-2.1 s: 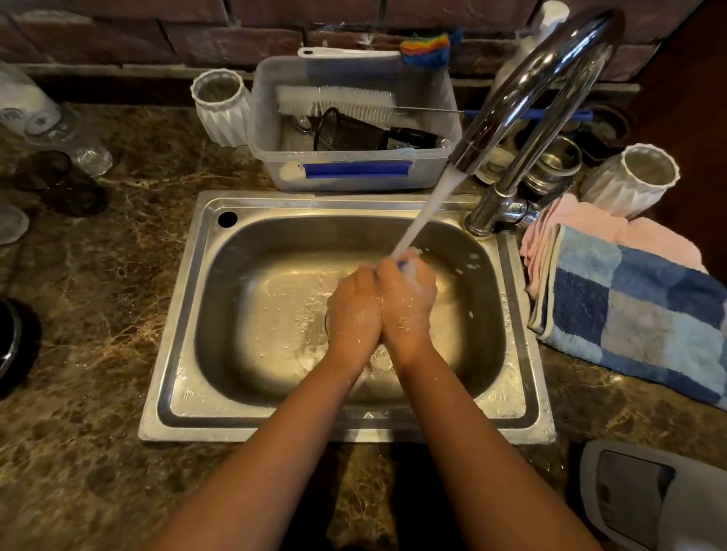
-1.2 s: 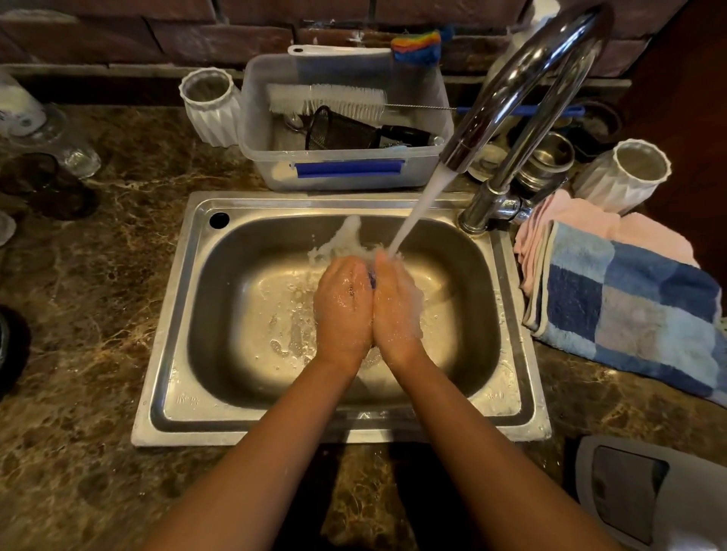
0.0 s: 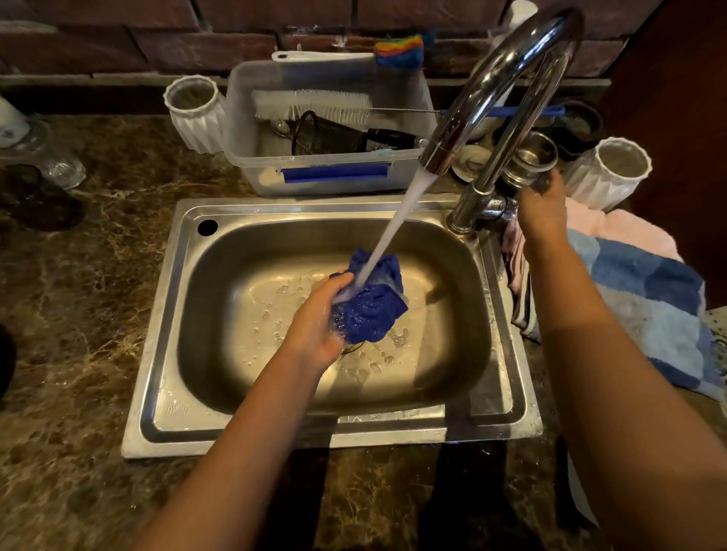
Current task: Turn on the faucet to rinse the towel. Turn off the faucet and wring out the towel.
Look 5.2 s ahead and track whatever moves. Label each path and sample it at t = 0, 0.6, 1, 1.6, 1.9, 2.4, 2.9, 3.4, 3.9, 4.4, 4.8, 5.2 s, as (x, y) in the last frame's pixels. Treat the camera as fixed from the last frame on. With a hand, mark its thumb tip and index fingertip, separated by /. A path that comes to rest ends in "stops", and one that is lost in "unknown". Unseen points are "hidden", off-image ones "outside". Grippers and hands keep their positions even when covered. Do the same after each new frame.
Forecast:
blue towel: (369, 299) (369, 295) (356, 301) (372, 297) (356, 279) (375, 278) (344, 284) (314, 320) (346, 314) (374, 306) (338, 312) (346, 317)
left hand: (357, 276)/(363, 274) (356, 271)/(363, 269) (347, 275)/(353, 269) (351, 308)/(342, 291) (392, 330)/(356, 244) (339, 312)/(337, 294) (357, 280)/(353, 246) (315, 287)/(333, 294) (353, 344)/(348, 326) (363, 318)/(357, 272) (341, 300)/(367, 328) (350, 359)/(332, 350)
right hand: (516, 185)/(538, 163) (509, 194)/(534, 162) (351, 310)/(358, 258) (394, 246)/(397, 251) (351, 237)/(343, 250) (452, 224)/(442, 229) (310, 343)/(361, 239) (327, 325)/(313, 285) (352, 327)/(353, 317) (379, 312)/(362, 262) (358, 333)/(350, 267) (358, 315)/(353, 296)

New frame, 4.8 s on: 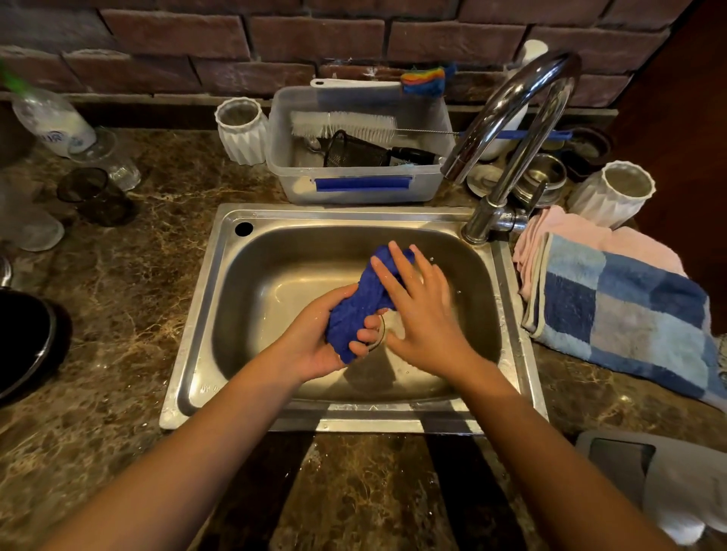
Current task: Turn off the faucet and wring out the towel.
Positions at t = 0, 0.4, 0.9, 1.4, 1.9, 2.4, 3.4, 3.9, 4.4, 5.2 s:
blue towel: (363, 302) (371, 307) (371, 301) (379, 299) (379, 302) (397, 303) (393, 308) (390, 311) (394, 310) (353, 393)
left hand: (367, 290)/(389, 316) (374, 342)/(357, 334) (366, 310)/(362, 286) (380, 310)/(374, 279) (376, 286)/(405, 319) (410, 333)/(399, 341) (392, 317)/(383, 312) (395, 321)/(382, 311) (393, 334)/(385, 317) (336, 333)/(347, 342)
right hand: (379, 324)/(375, 263) (381, 307)/(376, 289) (357, 332)/(368, 316) (380, 320)/(368, 271) (421, 243)/(384, 235) (391, 225)/(397, 249) (400, 252)/(394, 267) (411, 259)/(397, 271) (400, 268)/(399, 281) (364, 396)/(357, 354)

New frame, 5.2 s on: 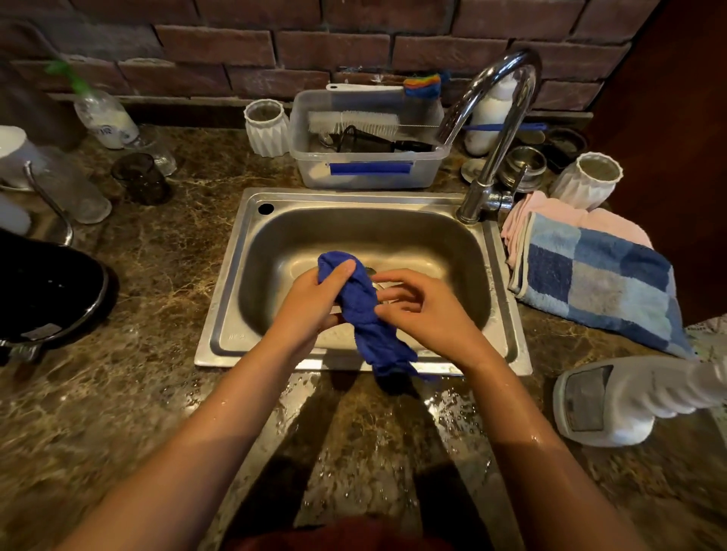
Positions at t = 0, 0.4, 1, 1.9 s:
blue towel: (363, 312) (364, 359) (368, 388) (361, 407)
left hand: (351, 263)/(359, 272) (336, 347)/(348, 317) (345, 380)/(347, 346) (340, 434)/(348, 381)
right hand: (373, 314)/(367, 282) (378, 341)/(380, 343) (394, 366)/(391, 353) (370, 420)/(365, 382)

